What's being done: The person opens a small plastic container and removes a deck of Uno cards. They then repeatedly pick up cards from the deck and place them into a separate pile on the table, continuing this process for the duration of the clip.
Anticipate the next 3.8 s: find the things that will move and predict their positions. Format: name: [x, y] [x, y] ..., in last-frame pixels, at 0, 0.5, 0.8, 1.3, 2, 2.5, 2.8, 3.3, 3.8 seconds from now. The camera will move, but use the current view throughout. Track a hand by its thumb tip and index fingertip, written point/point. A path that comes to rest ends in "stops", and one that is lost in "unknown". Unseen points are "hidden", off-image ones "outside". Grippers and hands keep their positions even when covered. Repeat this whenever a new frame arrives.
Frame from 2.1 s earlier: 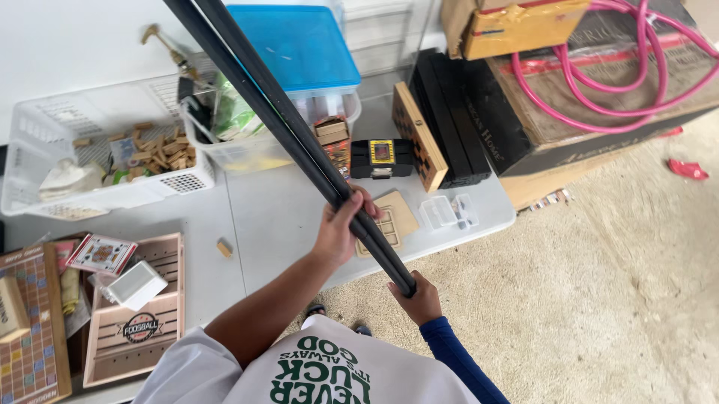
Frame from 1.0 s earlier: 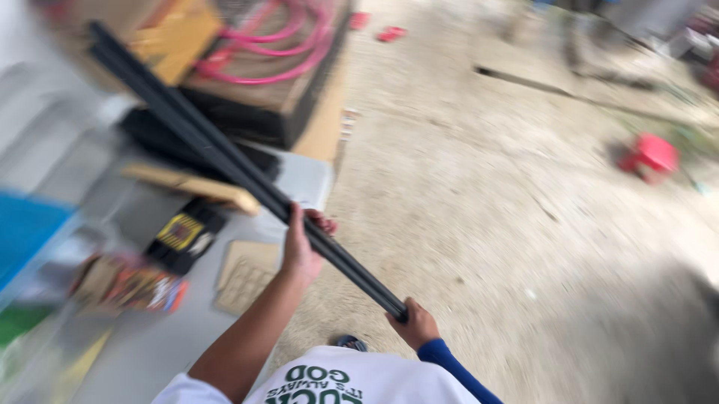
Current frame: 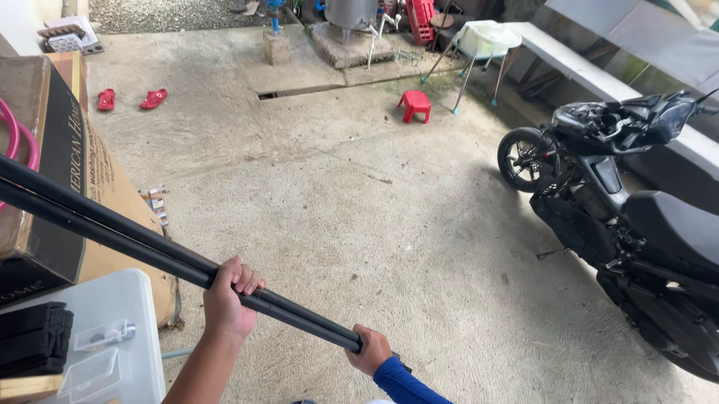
pair of long black poles: [146, 249] [185, 218] [175, 255] [177, 255] [89, 221] [95, 213] [143, 218] [170, 225] outside
left hand: [237, 257]/[230, 281] [258, 235]/[253, 258] [206, 243]/[205, 266] [123, 289]/[142, 299] [91, 323]/[113, 316] [108, 303]/[126, 296] [108, 301]/[126, 295] [97, 308]/[116, 302] outside
right hand: [349, 343]/[358, 341] [358, 334]/[364, 325] [333, 326]/[340, 318] [312, 298]/[319, 293] [229, 229]/[237, 223] [231, 222]/[242, 218] [265, 216]/[276, 211] [298, 207]/[302, 199] [12, 114]/[11, 85]

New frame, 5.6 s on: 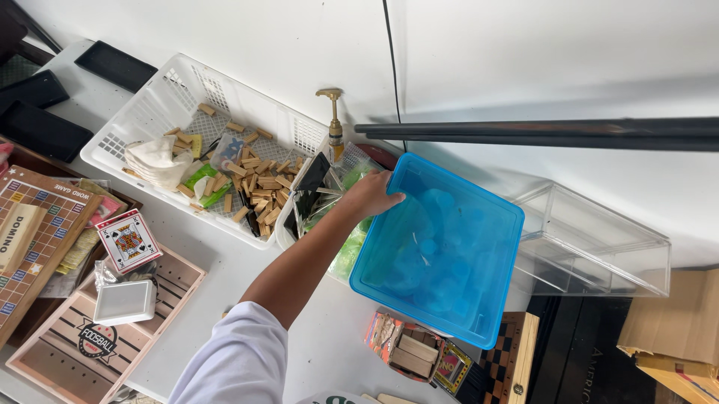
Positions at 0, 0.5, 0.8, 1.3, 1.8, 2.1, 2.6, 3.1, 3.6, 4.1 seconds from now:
pair of long black poles: hidden hidden hidden [600, 195] [679, 229] [679, 229] [679, 229] hidden hidden hidden
plastic box with blue lid: [438, 247] [446, 258] [438, 262] [419, 273] [426, 252] stops
small white hinged plastic case: [124, 302] [124, 302] [124, 302] [124, 302] [124, 302] [124, 302] [124, 302] [124, 302] [108, 348] outside
left hand: [403, 197]/[388, 173] [407, 210]/[391, 181] [403, 215]/[392, 191] [387, 222]/[373, 198] [356, 248]/[341, 219] [283, 353]/[319, 354] outside [118, 363]/[94, 313] [78, 368]/[87, 333] outside/[25, 387]

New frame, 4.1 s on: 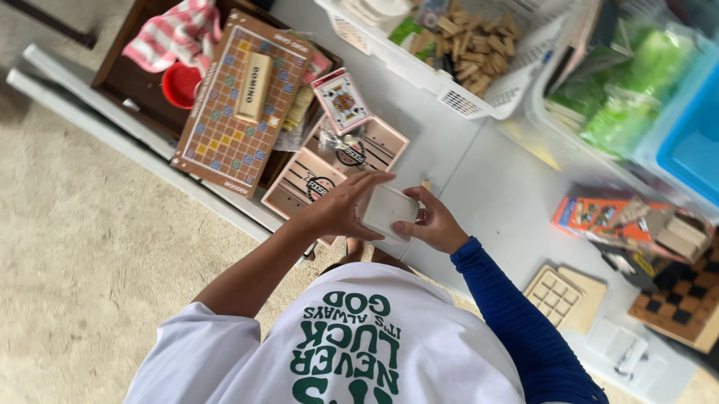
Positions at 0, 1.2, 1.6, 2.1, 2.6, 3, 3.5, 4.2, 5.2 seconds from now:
small white hinged plastic case: [390, 212] [481, 266] [481, 268] [490, 259] [494, 260] [491, 263] [555, 270] [556, 265] [523, 221]
deck of Uno cards: hidden hidden hidden [551, 284] [551, 284] [551, 284] [560, 286] [571, 289] [592, 317]
left hand: [376, 237]/[389, 175] [471, 288]/[508, 246] [474, 285]/[511, 255] [482, 284]/[497, 237] [510, 270]/[483, 231] [479, 244]/[471, 245] [566, 310]/[593, 300] [574, 275]/[569, 247] [471, 210]/[437, 199]
right hand: [397, 224]/[401, 195] [490, 268]/[490, 276] [488, 264]/[493, 276] [526, 278]/[528, 286] [500, 293]/[502, 278] [517, 280]/[538, 267] [591, 289]/[574, 262] [576, 279]/[549, 257] [556, 315]/[580, 306]

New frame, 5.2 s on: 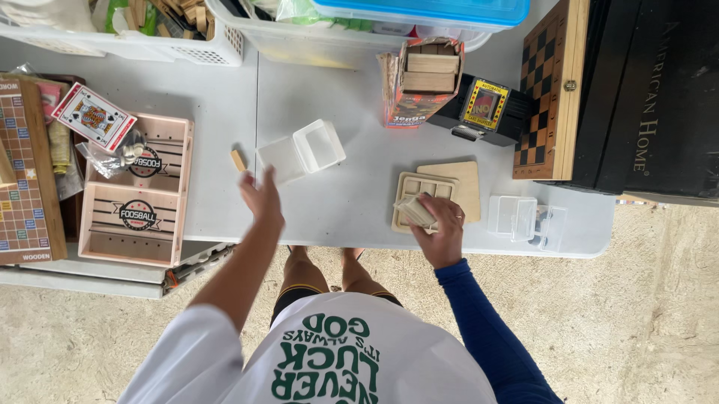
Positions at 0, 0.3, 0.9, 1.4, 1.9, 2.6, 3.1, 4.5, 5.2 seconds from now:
deck of Uno cards: [416, 211] [375, 206] [373, 171] [373, 183] [372, 196] [374, 200] [363, 188] [348, 198] [362, 197]
stack of Uno cards in a clear tray: [484, 104] [484, 104] [484, 104] [484, 104] [473, 136] stops
Uno card: hidden hidden hidden hidden hidden hidden [397, 190] [381, 171] [381, 171]
Uno card: hidden hidden hidden hidden hidden hidden hidden [375, 184] [457, 193]
Uno card: hidden hidden hidden hidden hidden hidden hidden [378, 196] [450, 216]
left hand: [274, 166]/[252, 172] [356, 177]/[391, 199] [381, 167]/[377, 161] [380, 179]/[375, 171] [379, 193]/[376, 185] [376, 196]/[381, 193] [365, 199]/[384, 172] [354, 209]/[365, 183] [361, 211]/[371, 181]
right hand: [409, 221]/[422, 200] [368, 229]/[369, 207] [458, 138]/[475, 133] [457, 127]/[472, 131] [462, 172]/[476, 172] [442, 177]/[467, 149] [392, 204]/[396, 197] [384, 213]/[384, 211] [464, 226]/[465, 227]

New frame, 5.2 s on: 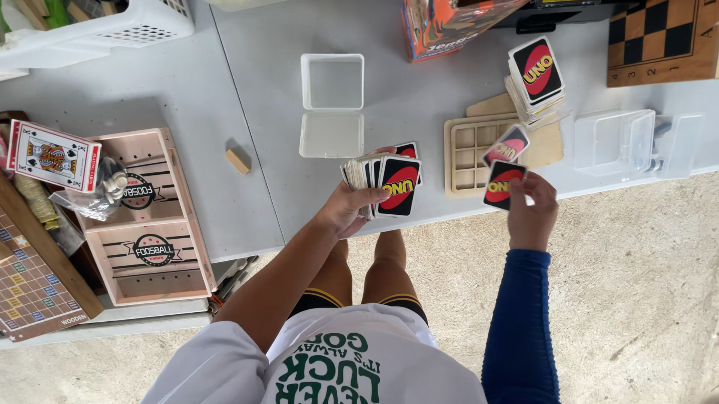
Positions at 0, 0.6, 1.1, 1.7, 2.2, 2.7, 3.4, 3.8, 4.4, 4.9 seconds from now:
deck of Uno cards: [385, 185] [390, 190] [381, 186] [382, 189] [372, 185] [338, 181] [395, 184] [400, 182] [397, 175] [394, 178]
Uno card: [504, 185] [401, 155] [401, 155] [401, 155] hidden hidden hidden hidden hidden hidden
Uno card: hidden hidden [430, 185] [481, 163] stops
Uno card: hidden hidden hidden [394, 188] [437, 173] [410, 159] [410, 159] hidden hidden hidden
pair of Uno cards, yellow 3 and red 5: hidden hidden hidden hidden hidden hidden [432, 192] [455, 182] [490, 192] [503, 172]
left hand: [387, 199]/[392, 151] [393, 200]/[398, 160] [384, 198]/[390, 158] [384, 202]/[389, 159] [376, 199]/[382, 154] [343, 193]/[342, 147] [403, 199]/[418, 157] [407, 193]/[414, 151] [405, 184]/[409, 141] [400, 188]/[406, 146]
right hand: [516, 180]/[517, 182] [408, 191]/[412, 182] [427, 187]/[422, 176] [468, 180]/[469, 173] [442, 175]/[440, 175] [426, 176]/[442, 167] [431, 189]/[435, 181] [458, 181]/[462, 171] [491, 204]/[501, 212] [522, 180]/[568, 175]

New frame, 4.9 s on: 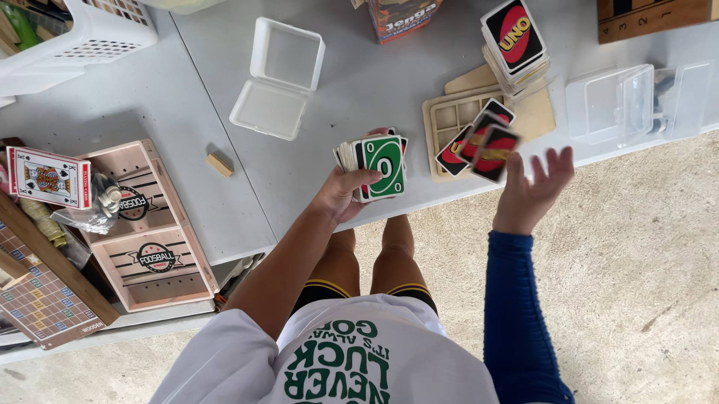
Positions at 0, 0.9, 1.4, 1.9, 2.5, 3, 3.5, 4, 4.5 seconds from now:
deck of Uno cards: [374, 167] [354, 178] [332, 162] [364, 172] [394, 163] [365, 163] [342, 161] [378, 174] [356, 165]
green zero Uno card: [383, 166] [388, 184] [393, 159] hidden hidden hidden hidden hidden hidden
Uno card: hidden hidden hidden [400, 167] [473, 155] [470, 141] [470, 141] hidden hidden
left hand: [379, 178]/[385, 132] [370, 195]/[385, 143] [340, 166]/[337, 124] [366, 190]/[381, 146] [389, 180]/[405, 130] [380, 176]/[386, 136] [344, 174]/[347, 132] [389, 188]/[393, 146] [364, 180]/[371, 140]
right hand: [514, 155]/[565, 145] [404, 177]/[394, 181] [397, 167]/[417, 143] [401, 175]/[404, 169] [467, 161]/[494, 135] [410, 167]/[408, 172] [398, 169]/[412, 146] [477, 153]/[508, 141] [395, 167]/[396, 160]

